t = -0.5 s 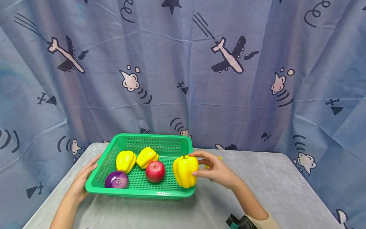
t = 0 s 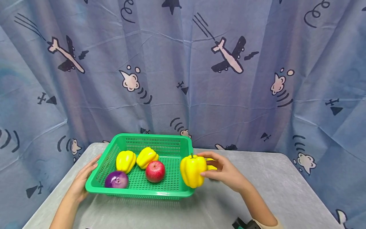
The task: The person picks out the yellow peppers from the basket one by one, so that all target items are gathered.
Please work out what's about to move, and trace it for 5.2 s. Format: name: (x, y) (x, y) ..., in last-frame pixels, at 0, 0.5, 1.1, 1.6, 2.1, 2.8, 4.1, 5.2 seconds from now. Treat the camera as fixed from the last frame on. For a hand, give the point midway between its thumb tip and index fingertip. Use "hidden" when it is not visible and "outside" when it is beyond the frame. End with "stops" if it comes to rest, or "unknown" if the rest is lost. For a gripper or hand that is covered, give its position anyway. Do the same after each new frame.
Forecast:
yellow bell pepper: (193, 171) (199, 173) (207, 173) (213, 173) (219, 173) (226, 173) (235, 169) (238, 170)
right hand: (204, 164) (210, 165) (218, 166) (224, 166) (230, 165) (237, 164) (246, 163) (248, 163)

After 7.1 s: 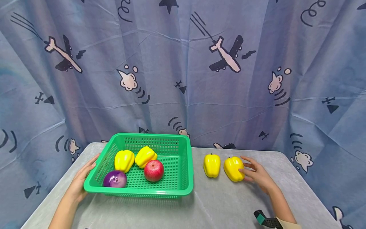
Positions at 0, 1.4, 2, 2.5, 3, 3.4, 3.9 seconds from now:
right hand: (246, 163) (248, 163) (250, 162) (253, 160) (253, 158) (250, 156) (247, 155)

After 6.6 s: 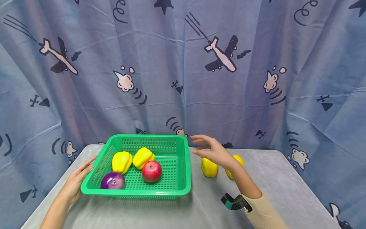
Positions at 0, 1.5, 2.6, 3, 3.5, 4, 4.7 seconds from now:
right hand: (198, 144) (172, 142) (160, 143) (159, 144) (156, 145) (154, 148) (149, 151)

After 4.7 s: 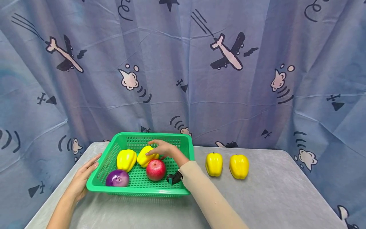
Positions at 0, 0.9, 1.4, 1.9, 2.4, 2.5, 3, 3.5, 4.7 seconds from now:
yellow bell pepper: (148, 156) (147, 155) (148, 152) (148, 150) (150, 148) (149, 147) (150, 147) (151, 147) (154, 149)
right hand: (153, 149) (152, 149) (152, 145) (153, 143) (155, 141) (155, 141) (156, 140) (158, 140) (163, 142)

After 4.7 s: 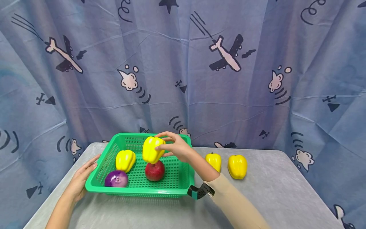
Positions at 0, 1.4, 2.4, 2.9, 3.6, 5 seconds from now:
yellow bell pepper: (153, 149) (163, 156) (181, 158) (190, 159) (203, 167) (216, 184)
right hand: (162, 142) (174, 148) (191, 151) (201, 153) (214, 160) (226, 175)

